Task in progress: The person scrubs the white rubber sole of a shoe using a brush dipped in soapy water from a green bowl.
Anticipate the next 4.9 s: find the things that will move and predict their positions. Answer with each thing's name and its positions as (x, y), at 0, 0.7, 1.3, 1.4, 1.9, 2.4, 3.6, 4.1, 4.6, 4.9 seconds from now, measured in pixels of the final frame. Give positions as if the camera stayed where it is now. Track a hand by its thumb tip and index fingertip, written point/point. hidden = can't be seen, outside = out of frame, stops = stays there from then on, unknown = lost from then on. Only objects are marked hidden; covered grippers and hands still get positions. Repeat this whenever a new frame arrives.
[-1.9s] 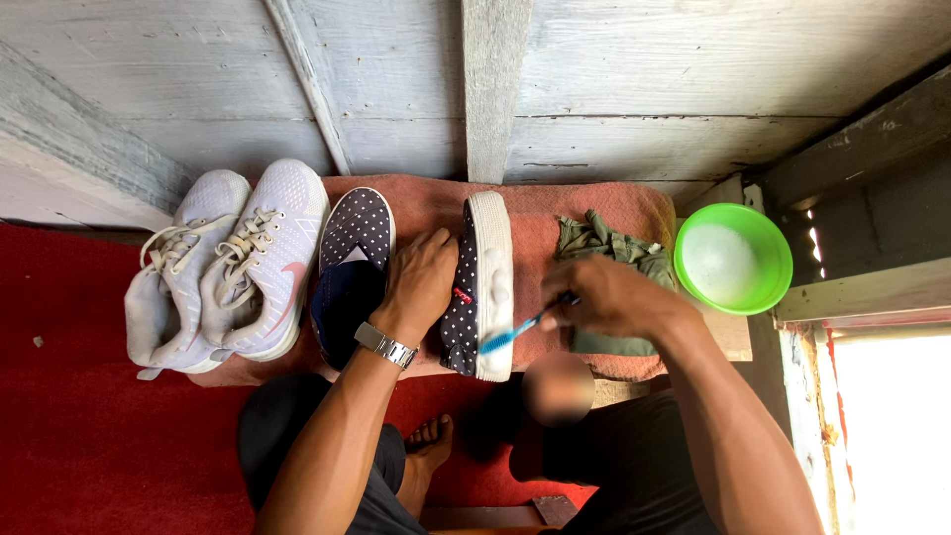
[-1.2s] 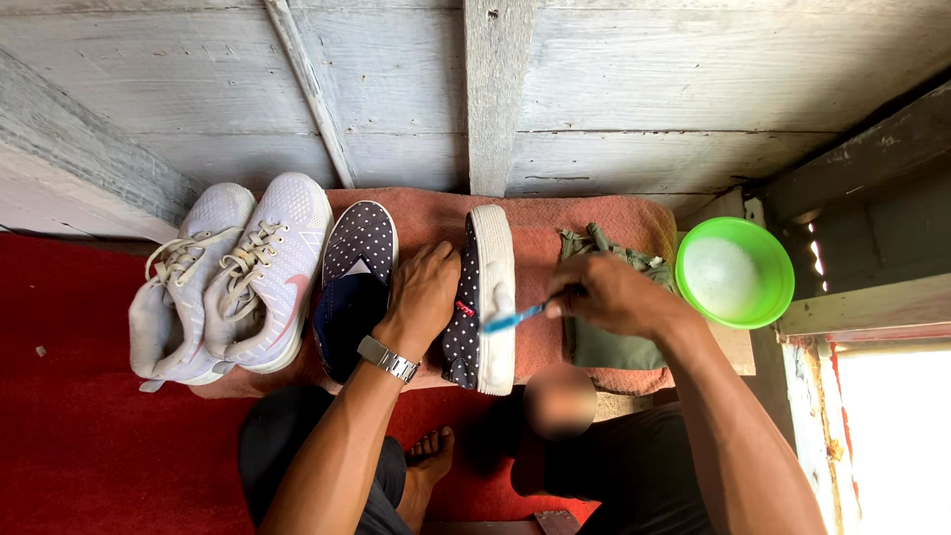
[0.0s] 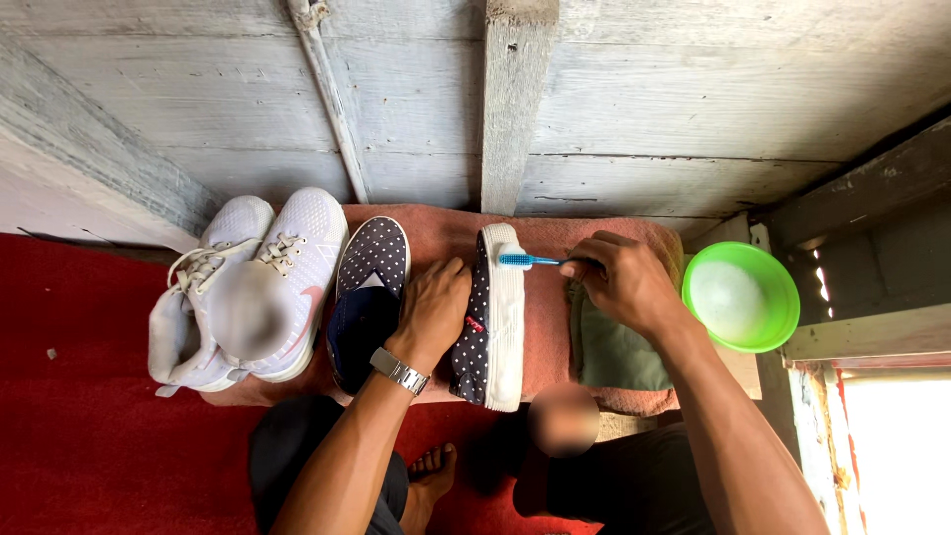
blue toothbrush: (548, 262) (550, 244) (545, 238) (540, 253) (539, 227) (543, 243) (548, 256) (542, 266) (558, 264) (540, 279)
right hand: (569, 265)/(572, 264) (566, 242)/(567, 244) (567, 240)/(562, 242) (560, 250)/(557, 253) (558, 220)/(562, 224) (561, 246)/(554, 246) (566, 259)/(560, 254) (561, 262)/(557, 262) (572, 268)/(567, 265) (557, 272)/(554, 266)

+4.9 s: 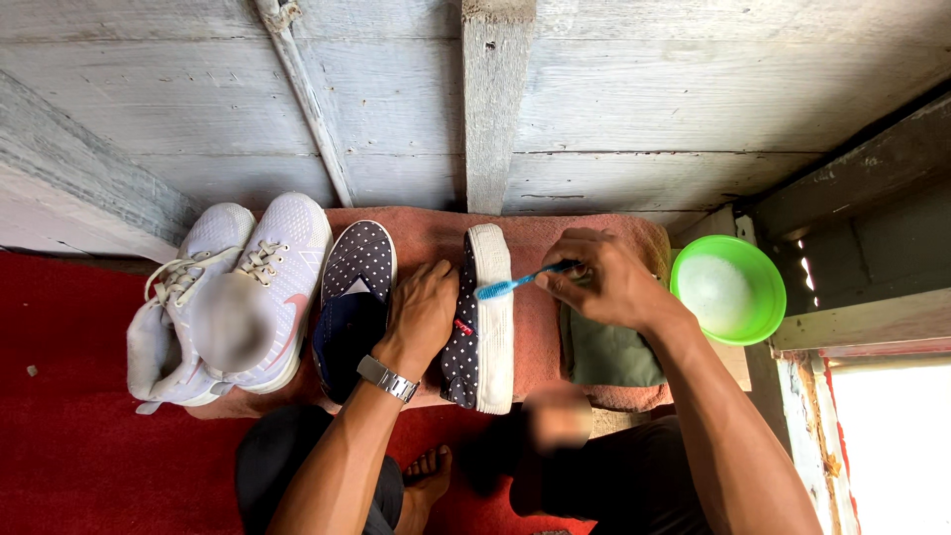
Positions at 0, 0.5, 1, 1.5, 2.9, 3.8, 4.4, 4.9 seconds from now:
blue toothbrush: (526, 279) (533, 261) (529, 287) (535, 260) (542, 278) (529, 298) (525, 324) (539, 290)
right hand: (543, 272)/(540, 266) (550, 271)/(548, 264) (545, 279)/(544, 274) (556, 276)/(547, 265) (555, 283)/(554, 274) (546, 303)/(541, 294) (546, 318)/(533, 298) (557, 300)/(549, 287)

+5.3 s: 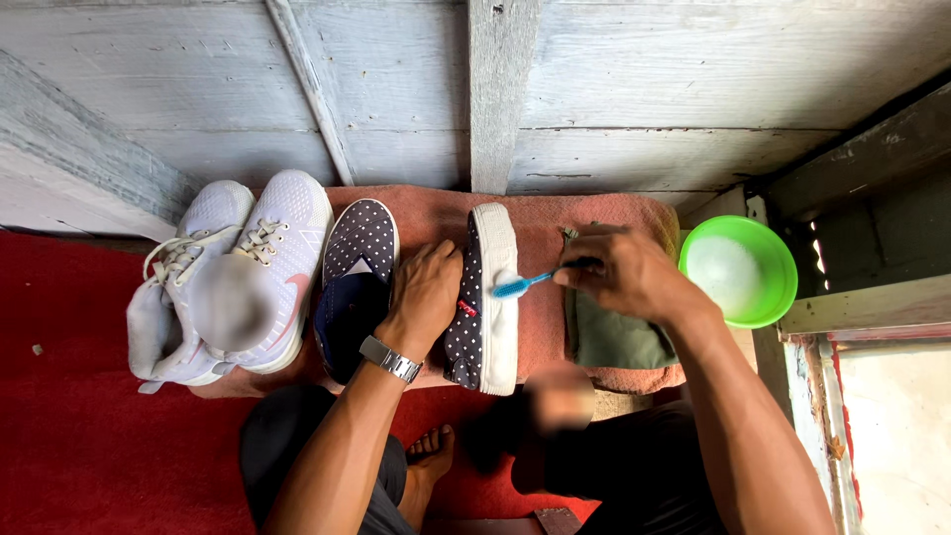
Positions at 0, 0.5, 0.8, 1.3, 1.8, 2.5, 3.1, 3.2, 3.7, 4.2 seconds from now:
blue toothbrush: (541, 278) (528, 315) (533, 311) (541, 271) (532, 298) (532, 265) (537, 238) (539, 228) (531, 262) (533, 273)
right hand: (561, 281)/(556, 267) (547, 310)/(540, 299) (552, 303)/(545, 293) (561, 276)/(555, 263) (556, 289)/(540, 280) (546, 249)/(542, 247) (551, 241)/(550, 237) (561, 226)/(556, 222) (552, 266)/(552, 260) (555, 257)/(548, 253)

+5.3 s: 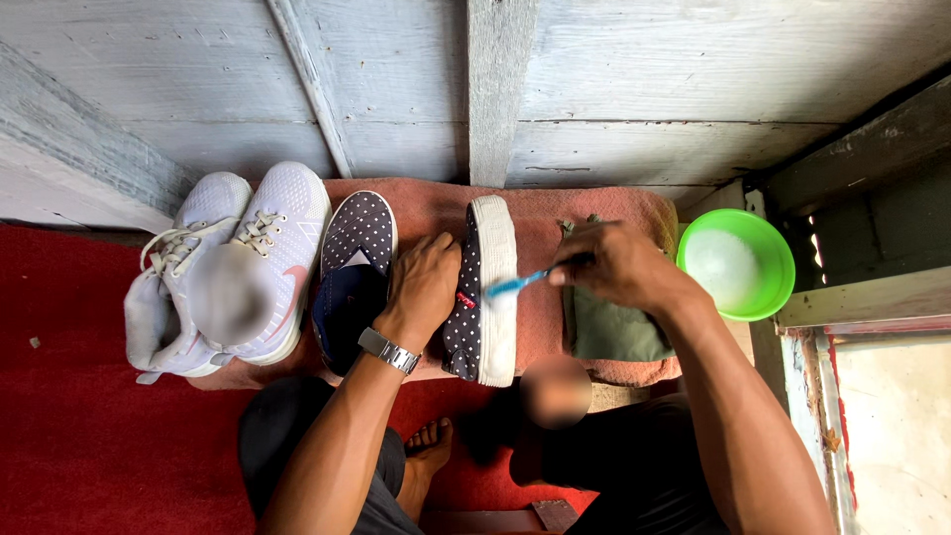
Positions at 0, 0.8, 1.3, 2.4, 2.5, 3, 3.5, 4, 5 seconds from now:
blue toothbrush: (535, 276) (546, 261) (547, 257) (543, 276) (532, 296) (530, 307) (544, 293) (546, 296) (548, 259)
navy polka-dot slip-on shoe with white sole: (484, 291) (483, 294) (484, 296) (484, 293) (484, 293) (484, 292) (485, 291) (488, 294) (482, 264)
left hand: (445, 272)/(452, 269) (444, 273)/(452, 270) (445, 274)/(452, 271) (446, 273)/(452, 270) (445, 273)/(453, 270) (448, 272)/(454, 269) (444, 273)/(451, 268) (443, 315)/(452, 315) (474, 229)/(466, 252)
right hand: (553, 283)/(547, 275) (561, 269)/(559, 258) (570, 258)/(569, 248) (558, 281)/(552, 273) (552, 292)/(542, 281) (552, 306)/(540, 299) (563, 294)/(555, 285) (564, 295)/(559, 289) (566, 269)/(564, 264)

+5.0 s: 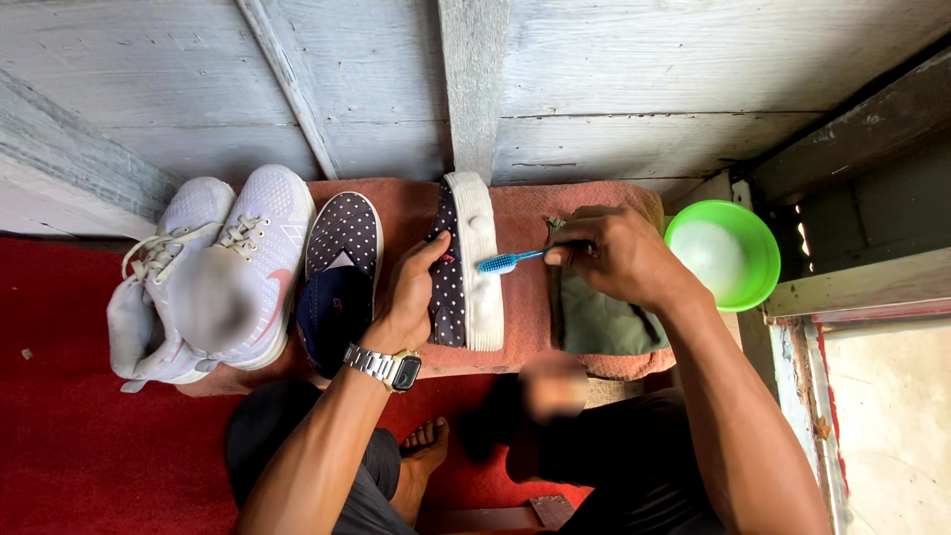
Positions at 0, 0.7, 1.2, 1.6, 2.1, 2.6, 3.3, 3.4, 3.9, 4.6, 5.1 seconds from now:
blue toothbrush: (530, 256) (529, 253) (517, 278) (527, 261) (510, 289) (517, 277) (525, 268) (514, 286) (514, 277) (519, 275) (511, 302)
navy polka-dot slip-on shoe with white sole: (465, 263) (457, 233) (456, 233) (456, 225) (442, 218) (442, 218) (446, 222) (442, 222) (443, 225) (441, 227) (446, 237)
left hand: (456, 228)/(449, 251) (442, 202)/(439, 221) (443, 202)/(446, 216) (443, 206)/(446, 215) (420, 198)/(428, 200) (418, 200)/(426, 199) (421, 203)/(429, 206) (419, 198)/(427, 200) (420, 202)/(428, 205) (415, 201)/(423, 209) (428, 196)/(430, 220)
right hand: (548, 265)/(547, 261) (544, 251)/(547, 246) (530, 278)/(533, 268) (535, 272)/(540, 263) (525, 282)/(527, 270) (538, 281)/(536, 270) (538, 273)/(543, 264) (535, 277)/(538, 268) (537, 279)/(542, 273) (532, 280)/(538, 269) (535, 288)/(534, 279)

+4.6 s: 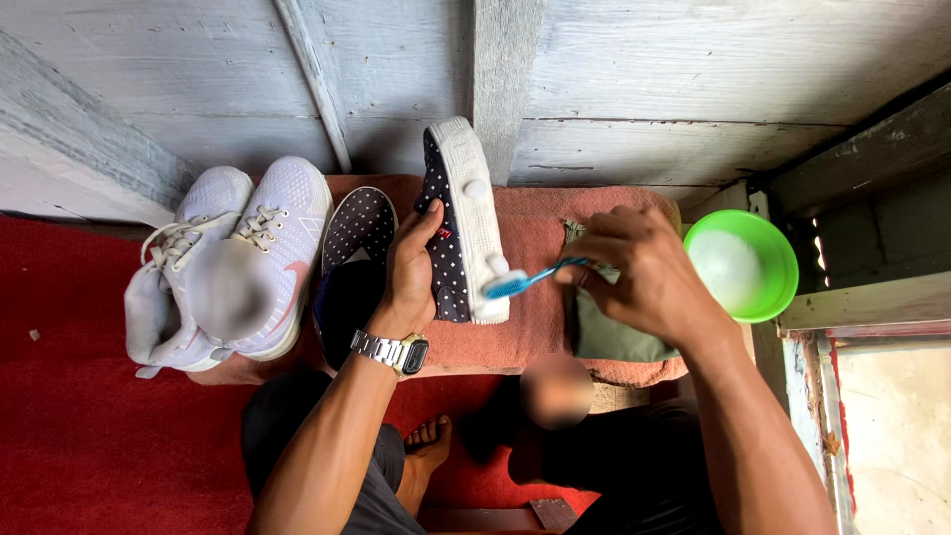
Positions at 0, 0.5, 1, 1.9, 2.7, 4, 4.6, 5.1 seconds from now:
blue toothbrush: (541, 275) (532, 301) (539, 280) (542, 251) (533, 248) (541, 230) stops
navy polka-dot slip-on shoe with white sole: (462, 223) (468, 233) (478, 244) (484, 261) (486, 282) (483, 289) (491, 297) (489, 298)
left hand: (438, 196)/(445, 205) (453, 191)/(453, 215) (468, 203)/(461, 225) (478, 224)/(471, 245) (462, 242)/(460, 260) (464, 259)/(462, 274) (467, 266)/(463, 283) (464, 265)/(459, 282)
right hand: (555, 280)/(561, 270) (557, 289)/(556, 279) (563, 287)/(561, 276) (561, 254)/(565, 247) (553, 246)/(557, 238) (570, 229)/(568, 223) (573, 238)/(572, 231) (570, 237)/(572, 229)

